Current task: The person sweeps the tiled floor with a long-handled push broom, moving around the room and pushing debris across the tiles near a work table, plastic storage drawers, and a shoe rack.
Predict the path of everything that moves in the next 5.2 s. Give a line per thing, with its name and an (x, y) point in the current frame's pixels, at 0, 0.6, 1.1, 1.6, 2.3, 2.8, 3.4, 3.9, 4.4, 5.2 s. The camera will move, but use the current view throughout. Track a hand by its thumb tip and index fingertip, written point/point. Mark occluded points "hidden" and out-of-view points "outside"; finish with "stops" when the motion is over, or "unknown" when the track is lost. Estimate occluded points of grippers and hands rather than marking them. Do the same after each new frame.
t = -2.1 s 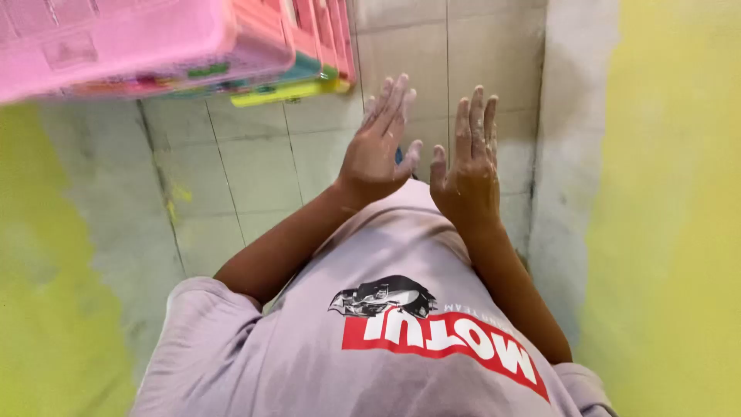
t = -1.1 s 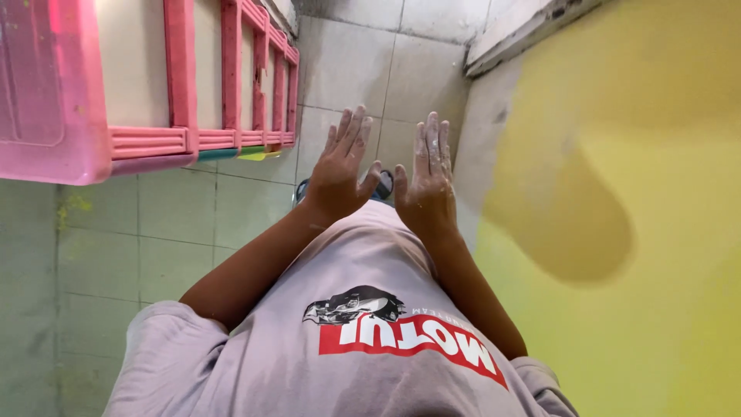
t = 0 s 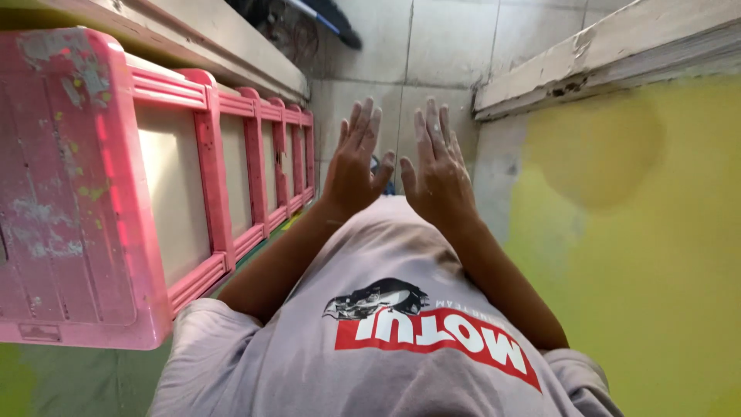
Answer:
long-handled broom with blue head and black bristles: (322, 19) (322, 19) (322, 19) (322, 19) (322, 19) (322, 19) (322, 19) outside outside outside
left hand: (387, 156)/(375, 112) (369, 106)/(344, 64) (380, 53)/(342, 17) (363, 21)/outside outside outside outside outside outside outside
right hand: (405, 161)/(422, 112) (392, 95)/(395, 42) (407, 15)/outside outside outside outside outside outside outside outside

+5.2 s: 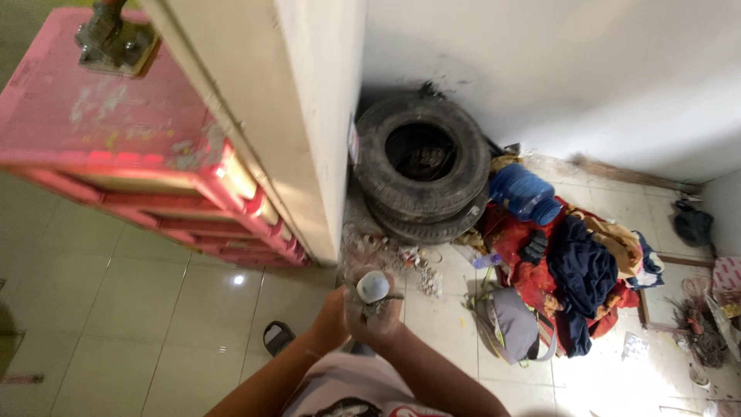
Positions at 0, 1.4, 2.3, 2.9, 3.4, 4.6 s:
long-handled broom with blue head and black bristles: (370, 303) (165, 362) outside outside outside outside
left hand: (364, 301)/(369, 289) (254, 341)/(246, 328) (125, 367)/(105, 357) (109, 343)/(95, 335) (73, 327)/(64, 324) outside
right hand: (352, 289)/(384, 282) outside/(148, 387) outside outside outside outside

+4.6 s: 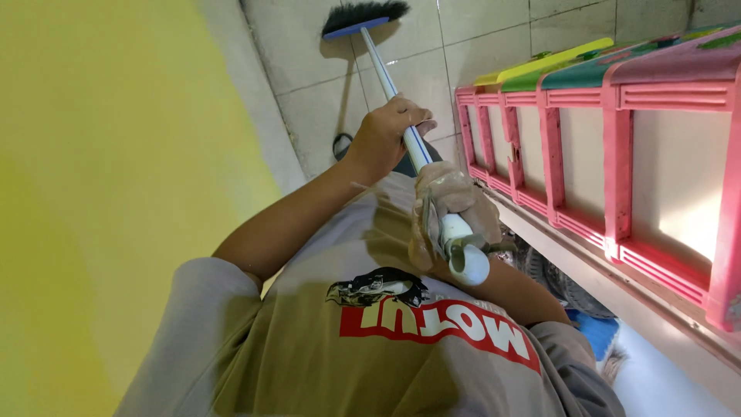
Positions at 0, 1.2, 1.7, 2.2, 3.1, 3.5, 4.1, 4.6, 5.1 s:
long-handled broom with blue head and black bristles: (413, 141) (478, 336) (483, 375) (537, 349) outside outside hidden hidden hidden
left hand: (430, 127)/(429, 117) (482, 301)/(482, 296) (487, 336)/(491, 329) (526, 287)/(526, 273) outside outside outside unknown
right hand: (412, 211)/(430, 206) (510, 395)/(506, 389) outside outside outside outside unknown

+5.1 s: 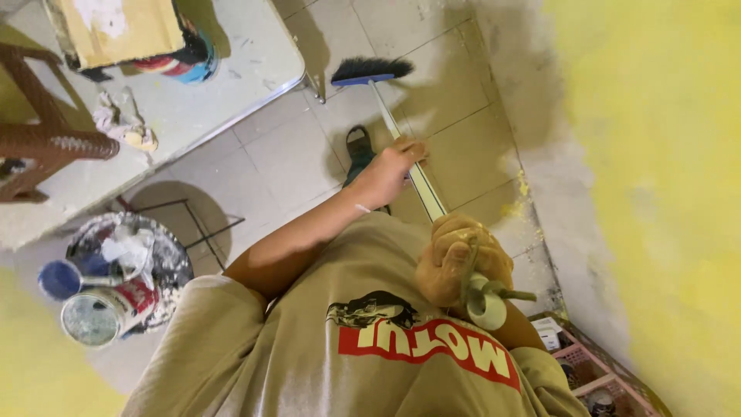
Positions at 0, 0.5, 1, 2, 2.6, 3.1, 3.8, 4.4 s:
long-handled broom with blue head and black bristles: (417, 174) (393, 14) outside outside outside outside outside outside
left hand: (413, 178)/(424, 158) (411, 44)/(410, 34) outside outside outside outside outside outside
right hand: (451, 241)/(448, 258) (419, 10)/(418, 44) outside outside outside outside outside outside

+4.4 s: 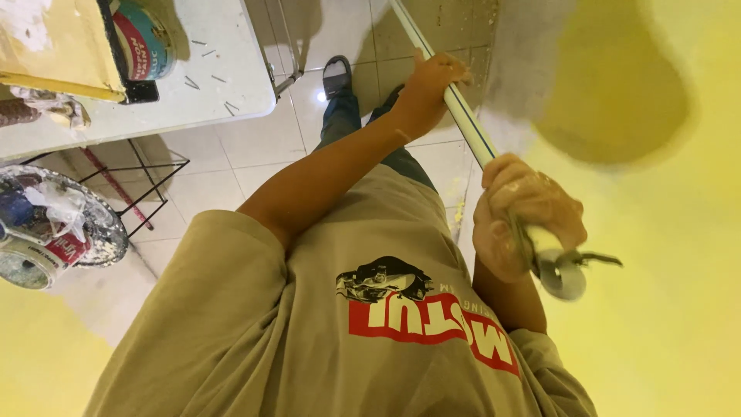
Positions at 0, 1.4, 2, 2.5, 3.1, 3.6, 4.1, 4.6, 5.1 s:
long-handled broom with blue head and black bristles: (456, 104) (447, 76) (445, 130) (447, 75) (464, 162) (418, 96) (490, 172) (514, 123) (481, 89)
left hand: (454, 88)/(466, 84) (438, 55)/(453, 49) (429, 123)/(440, 122) (438, 51)/(442, 51) (457, 155)/(461, 158) (415, 68)/(419, 63) (481, 160)/(488, 161) (486, 98)/(497, 98) (453, 76)/(459, 77)
right hand: (493, 225)/(502, 218) (471, 177)/(473, 175) (479, 237)/(487, 239) (471, 170)/(480, 168) (514, 282)/(533, 278) (460, 196)/(466, 192) (543, 280)/(558, 283) (561, 243)/(570, 239) (552, 179)/(559, 177)

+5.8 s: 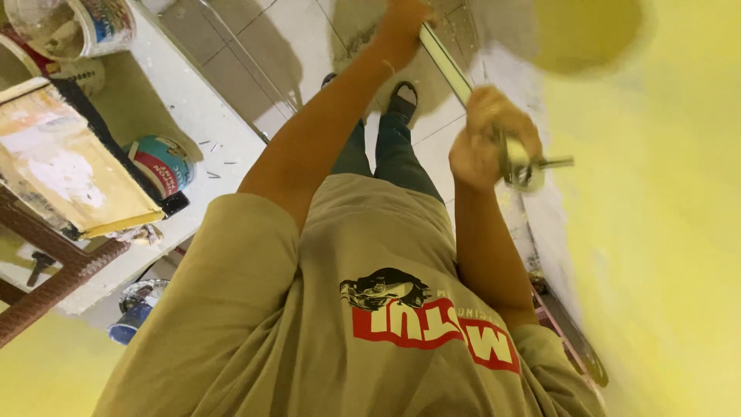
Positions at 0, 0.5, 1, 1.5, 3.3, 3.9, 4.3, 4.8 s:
long-handled broom with blue head and black bristles: (438, 52) (457, 124) (436, 57) (451, 126) (464, 46) (444, 8) (420, 37) (436, 79)
left hand: (437, 53)/(444, 52) (446, 117)/(449, 120) (423, 40)/(430, 36) (446, 119)/(449, 123) (437, 49)/(442, 46) (433, 9)/(443, 6) (414, 33)/(416, 28) (430, 72)/(436, 65)
right hand: (473, 138)/(484, 124) (529, 223)/(557, 229) (457, 150)/(462, 150) (508, 224)/(524, 224) (501, 127)/(504, 120) (449, 138)/(458, 148) (414, 139)/(423, 147) (459, 207)/(474, 214)

